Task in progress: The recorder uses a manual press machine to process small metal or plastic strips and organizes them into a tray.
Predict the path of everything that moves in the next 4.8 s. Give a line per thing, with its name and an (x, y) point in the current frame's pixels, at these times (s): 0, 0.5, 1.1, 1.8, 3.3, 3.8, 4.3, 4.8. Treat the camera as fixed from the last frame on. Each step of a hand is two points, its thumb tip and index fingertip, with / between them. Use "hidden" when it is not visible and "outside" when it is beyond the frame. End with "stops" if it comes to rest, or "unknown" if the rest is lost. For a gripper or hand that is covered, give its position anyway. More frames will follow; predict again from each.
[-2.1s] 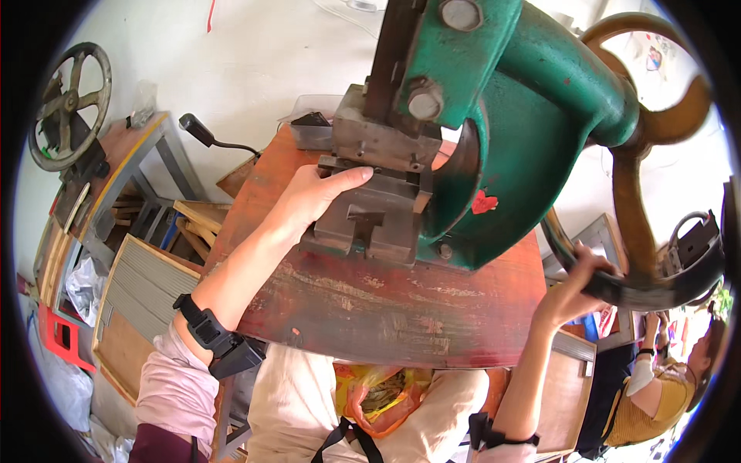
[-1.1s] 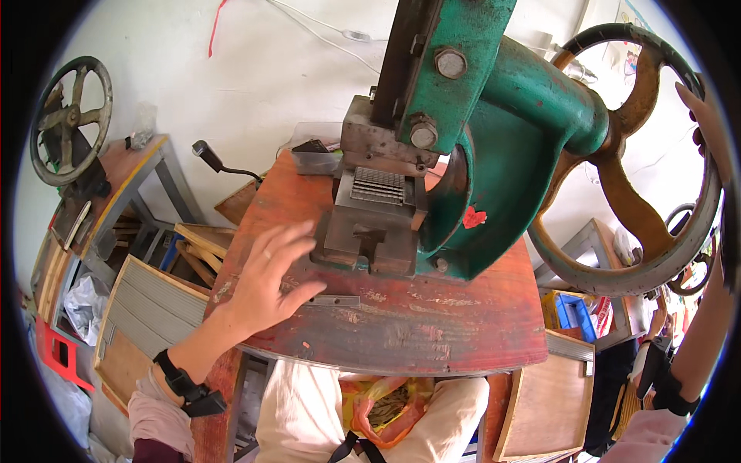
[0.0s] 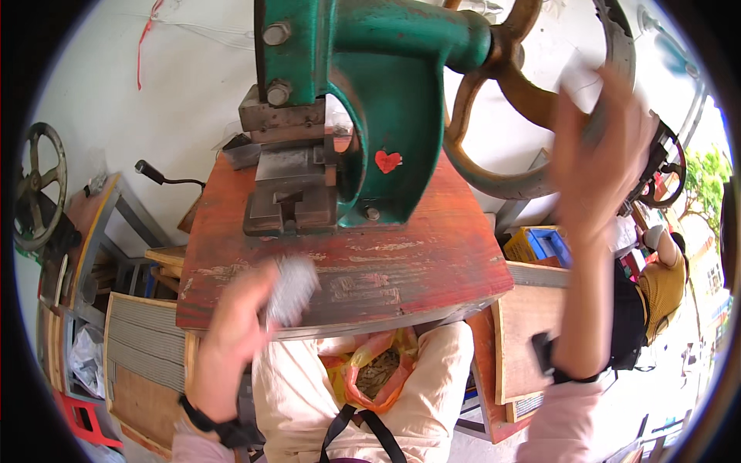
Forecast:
bundle of thin grey strips: hidden hidden (110, 372) (116, 370) (138, 385) (183, 338) (383, 280) (398, 273)
left hand: (274, 269)/(305, 268) (381, 364)/(382, 368) (137, 389)/(130, 381) (127, 385)/(111, 368) (147, 390)/(134, 382) (195, 358)/(187, 326) (374, 298)/(380, 262) (389, 293)/(398, 258)
right hand: (562, 97)/(578, 72) (433, 244)/(442, 230) (428, 241)/(441, 235) (447, 239)/(460, 234) (436, 240)/(447, 240) (435, 247)/(438, 241) (397, 296)/(400, 245) (409, 287)/(410, 244)

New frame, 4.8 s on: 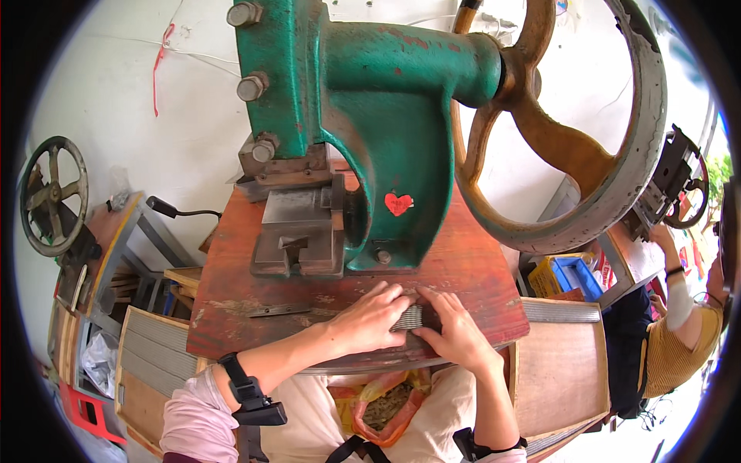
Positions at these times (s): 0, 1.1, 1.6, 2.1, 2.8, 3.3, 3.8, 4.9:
flat dark metal bar: (281, 311) (281, 311) (281, 311) (281, 311) (281, 311) (283, 226) (309, 208) (310, 208)
bundle of thin grey strips: (409, 317) (413, 316) (400, 320) (290, 222) (306, 196) (311, 196) (304, 194) (304, 194)
left hand: (400, 335)/(411, 300) (406, 336)/(411, 294) (388, 337)/(394, 300) (284, 239)/(255, 184) (270, 299)/(266, 281) (278, 238)/(273, 224) (295, 216)/(285, 195) (296, 214)/(286, 192)
right hand: (420, 331)/(423, 288) (425, 331)/(427, 291) (414, 340)/(417, 300) (308, 238)/(347, 180) (325, 206)/(351, 163) (331, 202)/(356, 161) (427, 267)/(442, 196) outside

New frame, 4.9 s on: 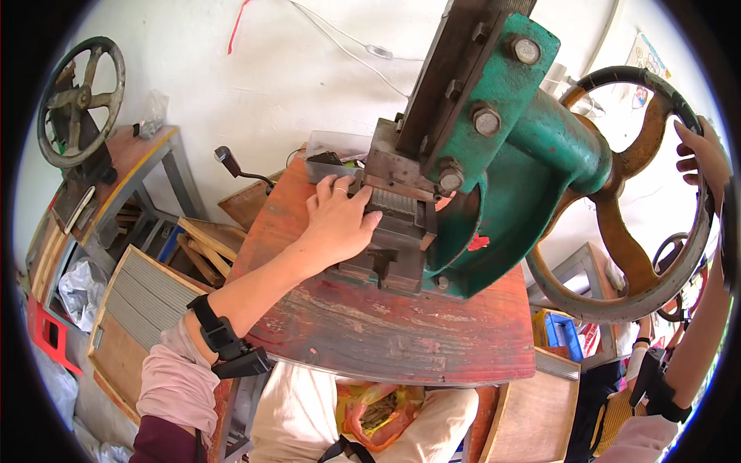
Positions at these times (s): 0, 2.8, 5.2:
large spoked press handwheel: (619, 188) (626, 188) (585, 244)
flat dark metal bar: (390, 215) (378, 210) (325, 296)
bundle of thin grey strips: (394, 203) (394, 203) (368, 417)
left hand: (375, 217)/(367, 190) (381, 213)/(374, 215) (372, 400)/(390, 410)
right hand: (675, 118)/(684, 123) (665, 287)/(658, 282) (660, 258)/(678, 263)

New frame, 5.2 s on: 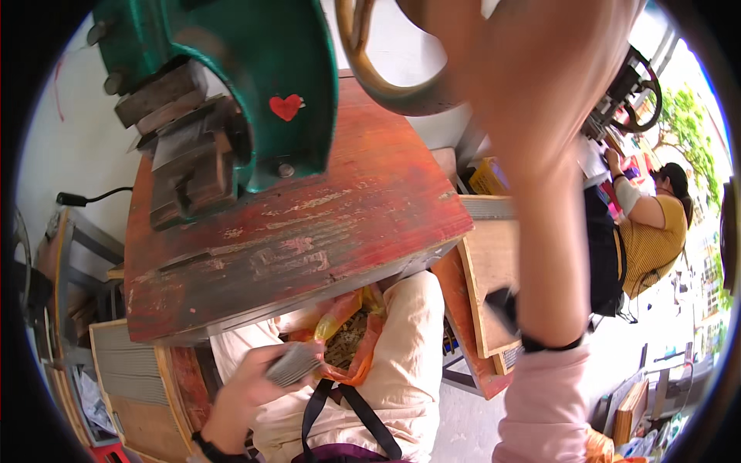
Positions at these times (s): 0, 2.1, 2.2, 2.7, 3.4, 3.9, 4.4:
large spoked press handwheel: (411, 35) hidden hidden hidden hidden outside outside
bundle of thin grey strips: hidden (189, 419) (185, 417) (182, 417) (175, 423) (162, 361) (339, 245)
left hand: (286, 344)/(313, 345) (179, 421)/(172, 413) (182, 423)/(173, 413) (184, 427)/(170, 413) (178, 430)/(166, 419) (159, 377)/(145, 341) (330, 264)/(340, 227)

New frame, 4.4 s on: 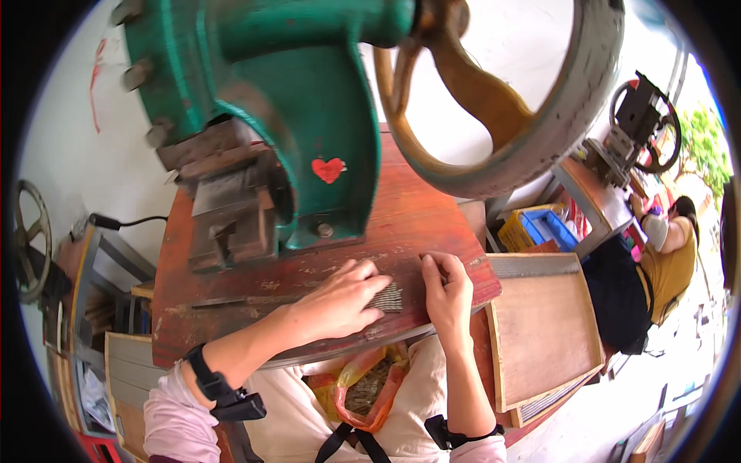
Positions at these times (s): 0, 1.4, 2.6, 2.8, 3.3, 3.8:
flat dark metal bar: (222, 303) (222, 303) (222, 303) (233, 302) (226, 199) (242, 191)
bundle of thin grey strips: (384, 297) (366, 301) (234, 179) (233, 179) (233, 179) (221, 179)
left hand: (376, 315)/(387, 282) (355, 321)/(353, 275) (213, 273)/(208, 257) (226, 312)/(223, 297) (213, 207)/(206, 195) (226, 194)/(217, 177)
right hand: (429, 262)/(426, 258) (383, 318)/(378, 269) (257, 181)/(283, 128) (255, 180)/(278, 130) (252, 177)/(280, 129) (334, 261)/(343, 210)

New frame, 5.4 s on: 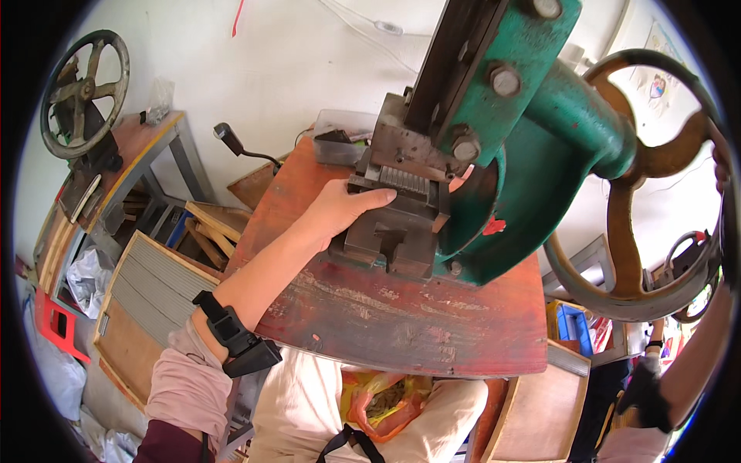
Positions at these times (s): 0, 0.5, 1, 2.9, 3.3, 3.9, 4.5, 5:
large spoked press handwheel: hidden (657, 190) (658, 187) (636, 184) (636, 200) (600, 209) (600, 209) hidden
flat dark metal bar: (391, 192) (400, 201) (397, 190) (332, 290) stops
bundle of thin grey strips: (405, 181) (405, 181) (405, 181) (420, 198) (383, 398) (404, 412) hidden hidden
left hand: (399, 196)/(390, 194) (402, 198)/(395, 195) (401, 196)/(394, 194) (409, 215)/(408, 187) (379, 355)/(410, 381) (401, 390)/(419, 403) (356, 396)/(357, 386) (185, 351)/(177, 335)

